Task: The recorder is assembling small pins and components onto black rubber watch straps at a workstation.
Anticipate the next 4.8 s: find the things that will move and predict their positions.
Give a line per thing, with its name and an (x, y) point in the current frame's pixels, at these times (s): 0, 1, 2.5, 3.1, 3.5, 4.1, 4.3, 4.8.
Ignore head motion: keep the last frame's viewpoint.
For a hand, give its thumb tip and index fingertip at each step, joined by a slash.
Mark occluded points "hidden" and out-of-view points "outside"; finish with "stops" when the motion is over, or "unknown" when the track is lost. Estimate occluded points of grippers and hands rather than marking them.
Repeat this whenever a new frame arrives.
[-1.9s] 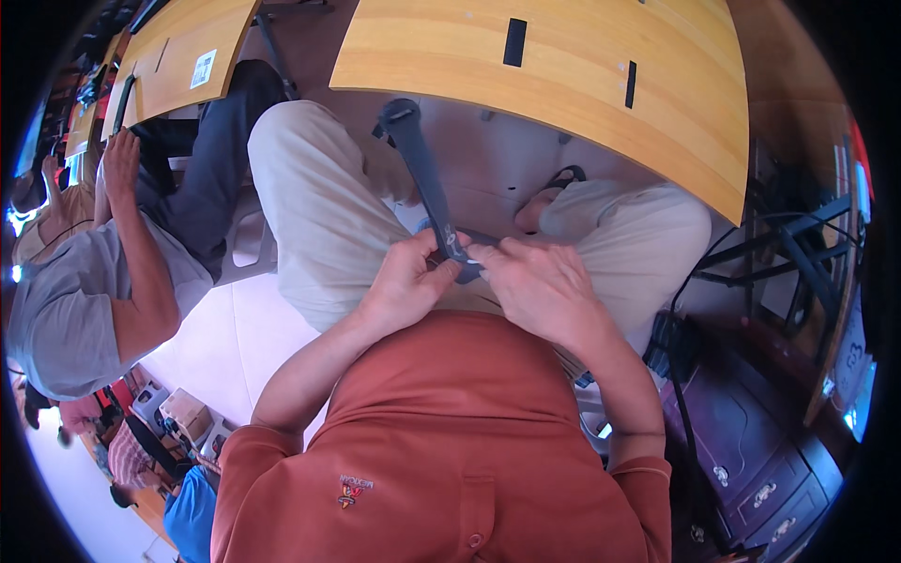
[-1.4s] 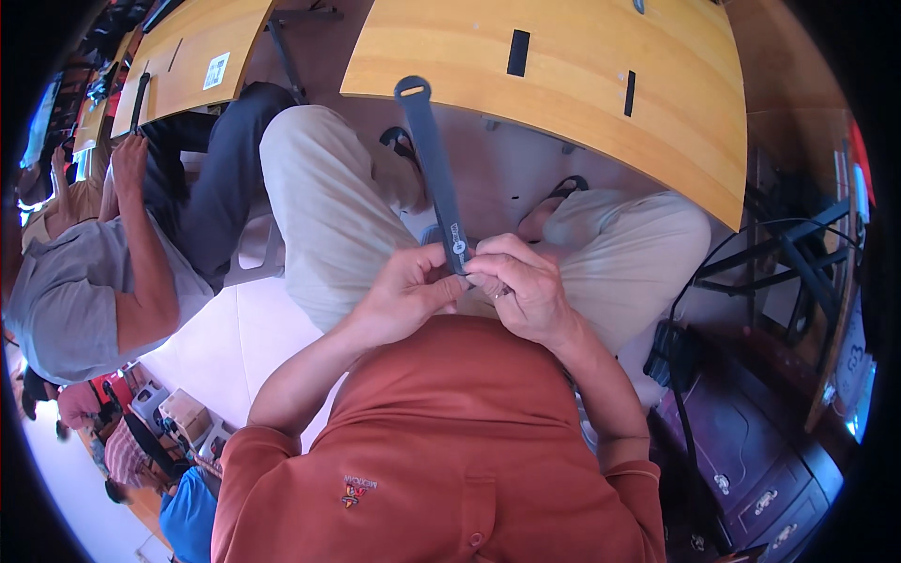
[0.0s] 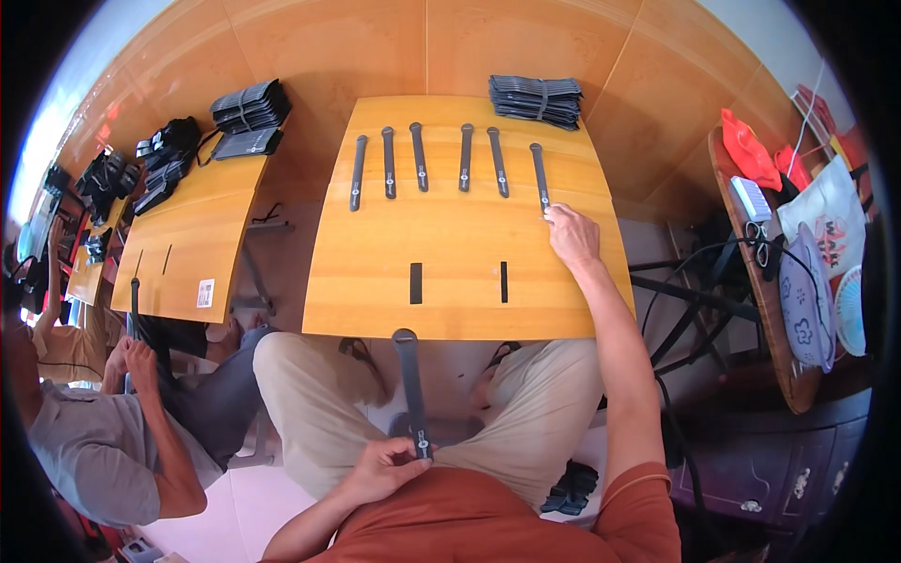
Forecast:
stack of black straps: (414, 394) (358, 396) (339, 453) (346, 462) (353, 470) (344, 467) (347, 475) (352, 483)
black strap with white logo: (541, 179) (520, 213) stops
small purple-handled pick tool: hidden hidden (410, 434) (412, 438) (413, 439) (411, 443) (414, 449) (430, 445)
left hand: (428, 461)/(433, 455) (401, 455)/(413, 438) (390, 440)/(386, 417) (396, 441)/(391, 426) (398, 445)/(392, 429) (395, 444)/(390, 436) (395, 451)/(389, 444) (400, 457)/(392, 455)
right hand: (551, 219)/(550, 213) (392, 415)/(385, 408) (430, 445)/(414, 427) (428, 448)/(416, 429) (424, 451)/(416, 432) (425, 451)/(411, 431) (426, 457)/(412, 438) (431, 465)/(413, 445)

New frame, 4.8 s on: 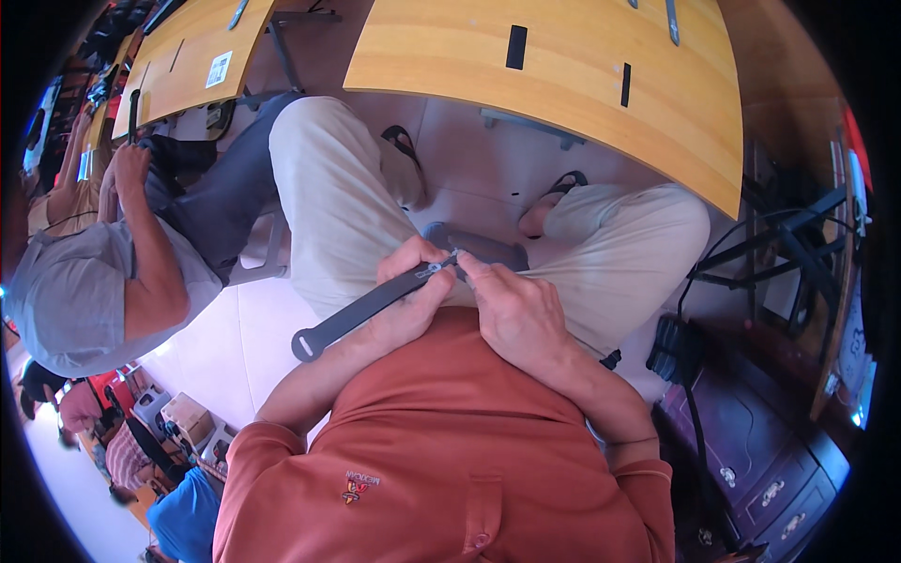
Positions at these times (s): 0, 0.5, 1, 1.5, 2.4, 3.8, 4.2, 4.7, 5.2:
stack of black straps: (376, 301) (392, 325) (370, 298) (383, 258) (411, 220) (383, 235) (383, 236) (376, 240) (372, 245)
small purple-handled pick tool: (491, 261) (506, 261) (520, 261) (506, 271) (516, 278) (476, 275) (478, 273) hidden hidden
left hand: (445, 271)/(436, 268) (455, 273)/(448, 275) (454, 288)/(444, 288) (461, 276)/(453, 265) (469, 280)/(474, 263) (460, 272)/(460, 249) (460, 273)/(459, 250) (459, 268)/(457, 247) (457, 261)/(451, 246)
right hand: (486, 289)/(468, 257) (487, 291)/(467, 249) (509, 260)/(513, 226) (476, 284)/(479, 267) (484, 291)/(485, 280) (493, 282)/(489, 280) (490, 281)/(491, 279) (486, 280)/(477, 251) (486, 276)/(473, 249)

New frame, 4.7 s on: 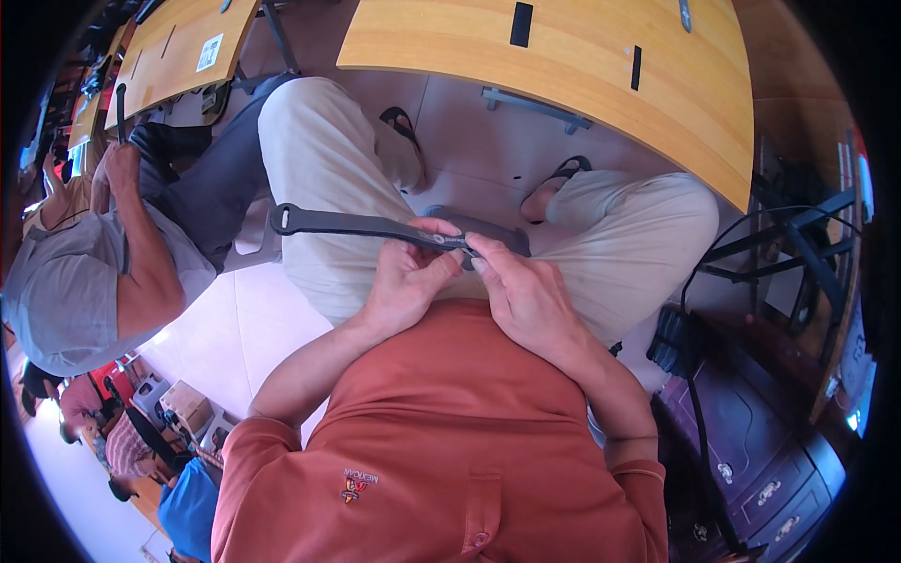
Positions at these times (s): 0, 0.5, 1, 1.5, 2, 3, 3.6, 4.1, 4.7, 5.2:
stack of black straps: (370, 225) (367, 231) (371, 232) (373, 262) (381, 282) (382, 264) (382, 261) (397, 259) (406, 253) (399, 248)
left hand: (458, 255)/(456, 232) (456, 247)/(450, 232) (457, 243)/(458, 229) (454, 251)/(457, 238) (447, 251)/(452, 237) (448, 246)/(453, 235) (446, 255)/(450, 249) (466, 244)/(455, 225) (468, 234)/(462, 216) (466, 235)/(462, 214)
right hand: (486, 268)/(477, 237) (486, 263)/(473, 235) (485, 258)/(475, 234) (480, 261)/(473, 235) (474, 257)/(472, 227) (482, 254)/(466, 221) (483, 256)/(461, 227) (492, 253)/(476, 225) (487, 243)/(477, 219) (487, 239)/(479, 217)

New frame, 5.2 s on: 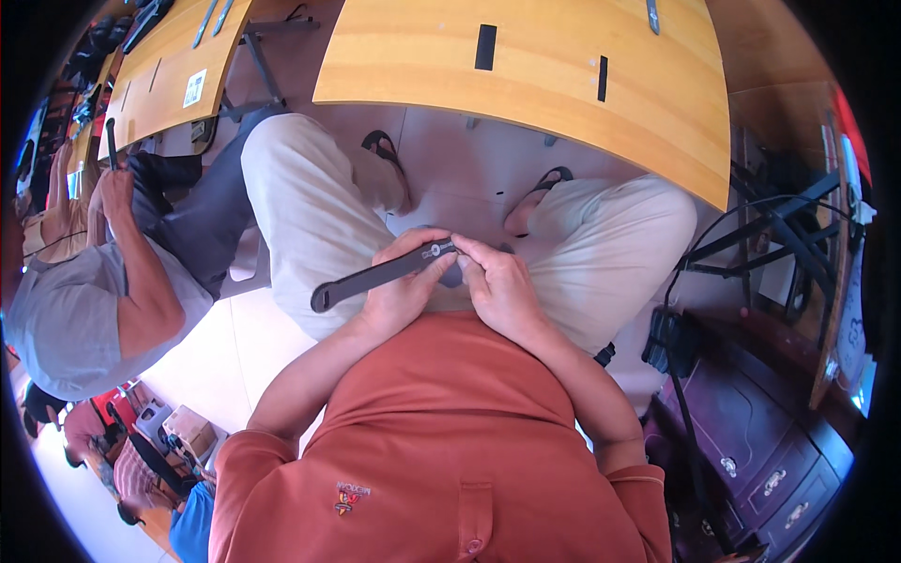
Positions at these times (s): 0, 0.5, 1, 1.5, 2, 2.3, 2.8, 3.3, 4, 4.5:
stack of black straps: (384, 272) (400, 278) (400, 233) (461, 266) (395, 180) (392, 179) (405, 174) (441, 208) (453, 211) (457, 195)
black strap with white logo: hidden hidden hidden hidden hidden hidden hidden (497, 225) (746, 32) (699, 42)
left hand: (447, 256)/(443, 235) (451, 260)/(449, 238) (448, 250)/(451, 225) (439, 264)/(454, 238) (447, 252)/(449, 231) (446, 258)/(452, 235) (451, 267)/(469, 242) (454, 311)/(459, 309) (449, 297)/(459, 288) (460, 285)/(467, 277)
right hand: (467, 258)/(459, 238) (477, 261)/(461, 241) (466, 253)/(455, 238) (479, 265)/(464, 247) (472, 264)/(463, 238) (464, 262)/(459, 245) (472, 253)/(473, 253) (545, 186)/(549, 188) (751, 62)/(752, 65) (693, 77)/(699, 82)

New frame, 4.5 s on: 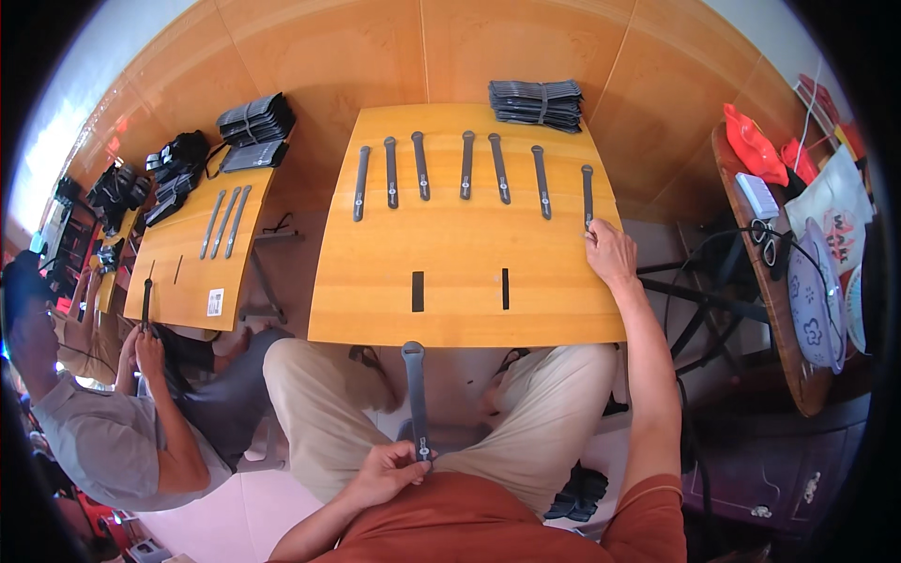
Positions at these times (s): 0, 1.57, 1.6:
right hand: (591, 233)/(597, 234) (586, 226)/(585, 219) (586, 226)/(585, 219)

